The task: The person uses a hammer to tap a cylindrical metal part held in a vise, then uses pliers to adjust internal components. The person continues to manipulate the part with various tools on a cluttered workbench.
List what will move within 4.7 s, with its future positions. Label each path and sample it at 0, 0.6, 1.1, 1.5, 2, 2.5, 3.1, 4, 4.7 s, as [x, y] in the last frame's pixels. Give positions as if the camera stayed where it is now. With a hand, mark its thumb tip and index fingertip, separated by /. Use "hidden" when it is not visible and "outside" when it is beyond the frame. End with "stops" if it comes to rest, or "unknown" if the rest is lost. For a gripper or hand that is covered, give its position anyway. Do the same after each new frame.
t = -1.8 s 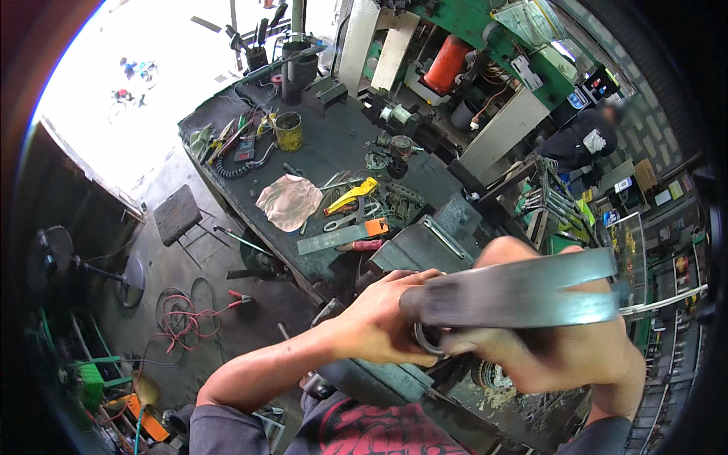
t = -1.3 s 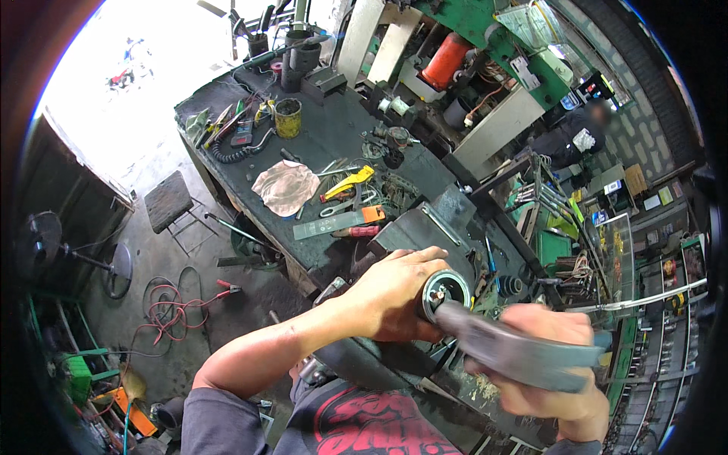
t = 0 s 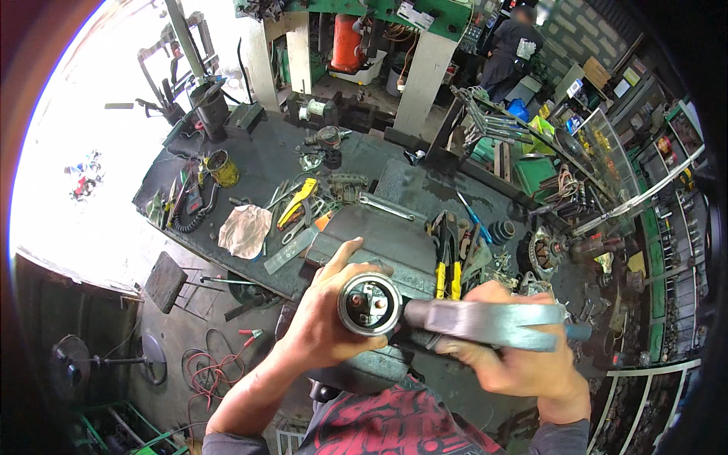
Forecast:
claw hammer with blue grip: [500, 325] [490, 222] [456, 176] [425, 211] [378, 208] [532, 229] [455, 348] [436, 355] [427, 360]
cylindrical metal sleeve: [370, 305] [360, 311] [366, 311] [376, 309] [383, 306] [211, 257] [286, 320] [296, 325] [327, 333]
left hand: [378, 340]/[382, 290] [384, 340]/[375, 286] [385, 339]/[372, 281] [397, 329]/[379, 275] [400, 332]/[381, 273] [250, 278]/[250, 213] [331, 339]/[299, 292] [336, 344]/[313, 304] [363, 351]/[345, 296]
right hand: [442, 349]/[446, 311] [436, 274]/[430, 245] [409, 244]/[401, 228] [378, 266]/[371, 239] [338, 280]/[333, 246] [525, 220]/[511, 206] [445, 352]/[450, 343] [420, 360]/[426, 349] [410, 366]/[416, 359]

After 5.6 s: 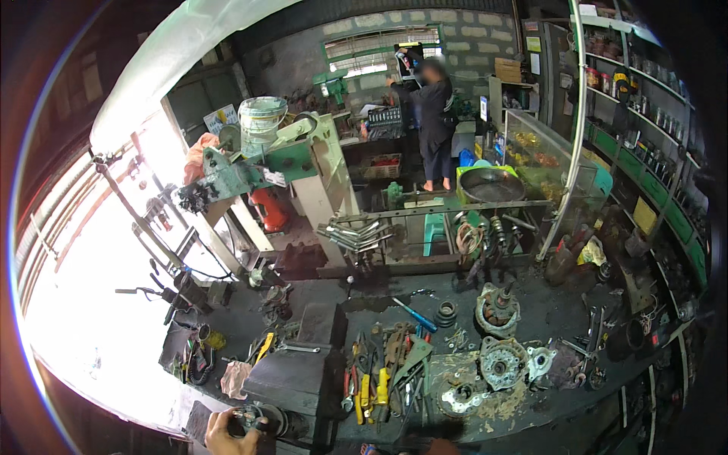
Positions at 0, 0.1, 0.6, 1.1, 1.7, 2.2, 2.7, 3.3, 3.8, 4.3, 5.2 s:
claw hammer with blue grip: hidden hidden hidden outside outside outside [210, 433] [252, 393] [229, 362] stops
cylindrical metal sleeve: [237, 424] [239, 424] [236, 426] hidden hidden [211, 436] [216, 420] [221, 376] [222, 365] [216, 363] [216, 363]
left hand: [251, 425]/[236, 410] [252, 422]/[237, 407] [252, 424]/[237, 406] outside [227, 447]/[233, 440] [224, 454]/[224, 429] [227, 426]/[236, 412] [230, 383]/[222, 367] [222, 376]/[218, 366] [246, 408]/[249, 395] [195, 380]/[190, 376]
right hand: outside/[399, 446] outside/[402, 449] outside outside outside outside [207, 450]/[219, 445] [246, 379]/[253, 376] [229, 377]/[238, 372] outside [211, 436]/[213, 425]

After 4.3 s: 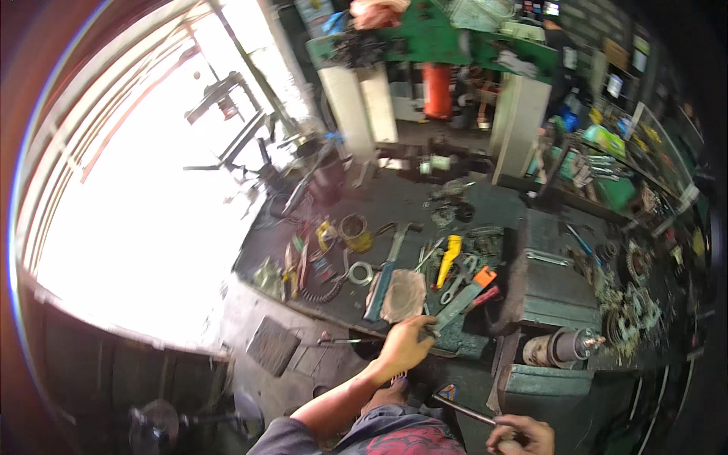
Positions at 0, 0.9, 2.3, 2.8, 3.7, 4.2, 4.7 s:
yellow-handled needle-nose pliers: [271, 276] [267, 273] [627, 399] [622, 389] [611, 402] [610, 400] [605, 398]
left hand: [429, 337]/[431, 319] [289, 293]/[280, 288] [558, 383]/[577, 310] [559, 373]/[584, 350] [578, 387]/[590, 319] [580, 380]/[591, 323] [580, 379]/[592, 328]
right hand: [495, 441]/[496, 417] [442, 397]/[440, 377] [554, 434]/[575, 424] [569, 433]/[581, 430] [542, 442]/[560, 439] [548, 443]/[568, 438] [551, 447]/[570, 439]

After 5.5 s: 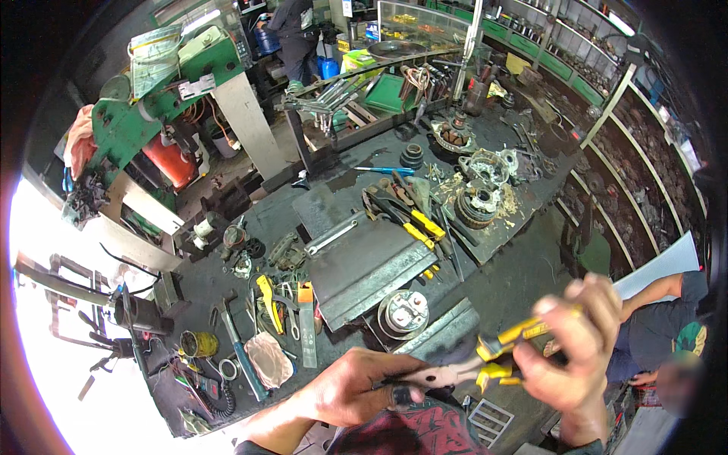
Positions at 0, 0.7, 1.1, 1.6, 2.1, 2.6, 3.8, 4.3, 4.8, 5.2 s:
yellow-handled needle-nose pliers: [483, 366] [467, 232] [443, 229] [426, 235] [435, 237] [424, 240] [496, 230] [451, 254] [457, 241] [471, 229]
left hand: [407, 396]/[430, 366] [422, 343]/[382, 271] [429, 332]/[397, 268] [429, 339]/[389, 269] [425, 341]/[386, 262] [424, 342]/[396, 264] [428, 347]/[400, 273] [430, 345]/[417, 288] stops
right hand: [511, 361]/[533, 345] [592, 147]/[471, 134] [519, 145]/[439, 171] [498, 142]/[423, 180] [510, 154]/[420, 167] [481, 154]/[411, 178] [580, 141]/[505, 148] [543, 193]/[460, 198] [540, 162]/[462, 178] [533, 136]/[458, 119]

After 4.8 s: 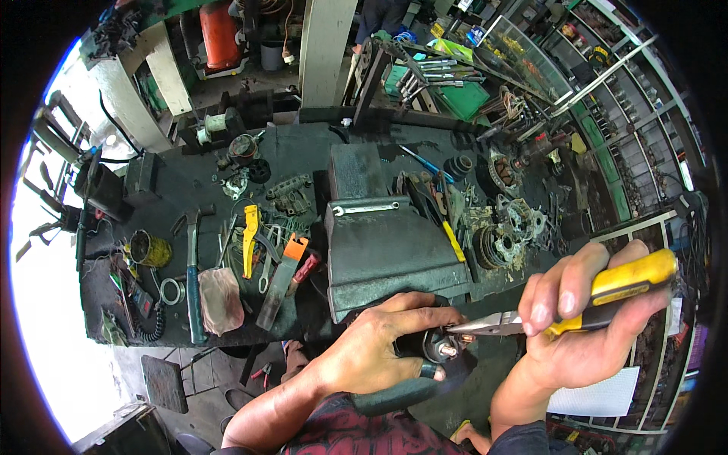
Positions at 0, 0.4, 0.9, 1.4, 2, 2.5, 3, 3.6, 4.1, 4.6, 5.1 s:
yellow-handled needle-nose pliers: [557, 309] [554, 297] [554, 305] [529, 291] [543, 321] [565, 427] [255, 282] [281, 230] [286, 239] stops
red-handled pliers: hidden hidden hidden hidden hidden [127, 306] [127, 306] [127, 298] [110, 303] [105, 320] [113, 303]
left hand: [438, 381]/[452, 316] [432, 376]/[452, 313] [430, 379]/[444, 315] [430, 375]/[447, 307] [386, 373]/[356, 282] [287, 349]/[278, 323] [172, 341]/[168, 325] [143, 317]/[137, 315] [116, 319]/[121, 308] [109, 329]/[110, 313] [119, 308]/[122, 308]
right hand: [664, 301]/[617, 272] [651, 265]/[621, 211] [651, 283]/[595, 264] [603, 266]/[574, 249] [581, 308]/[571, 295] outside/[562, 417] [244, 302]/[258, 279] [277, 243]/[289, 230] [262, 351]/[268, 345] [253, 351]/[261, 348] [254, 353]/[262, 351]

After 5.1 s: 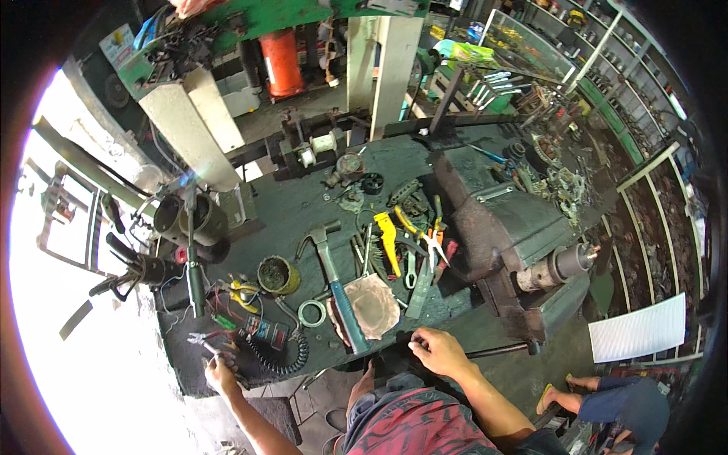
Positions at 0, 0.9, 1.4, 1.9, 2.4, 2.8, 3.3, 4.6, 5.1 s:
grimy yellow can: [278, 275] [278, 275] [278, 275] [287, 273] [278, 231] [269, 243] stops
large soldering iron: [192, 253] [192, 253] [192, 253] [192, 253] [192, 253] [192, 253] [199, 258] [282, 225] [300, 210]
left hand: [218, 354]/[221, 354] [285, 366]/[281, 362] [234, 349]/[232, 343] [260, 382]/[259, 379] [261, 400]/[260, 398] [256, 397]/[253, 395] [234, 378]/[224, 372] [238, 370]/[227, 369] [232, 364]/[228, 368]
right hand: [411, 346]/[416, 342] [384, 346]/[387, 340] [342, 333]/[345, 322] [288, 293]/[298, 252] [275, 254]/[290, 218] [264, 272]/[276, 261] [194, 274]/[200, 272] [292, 224]/[293, 221] [321, 207]/[322, 195]

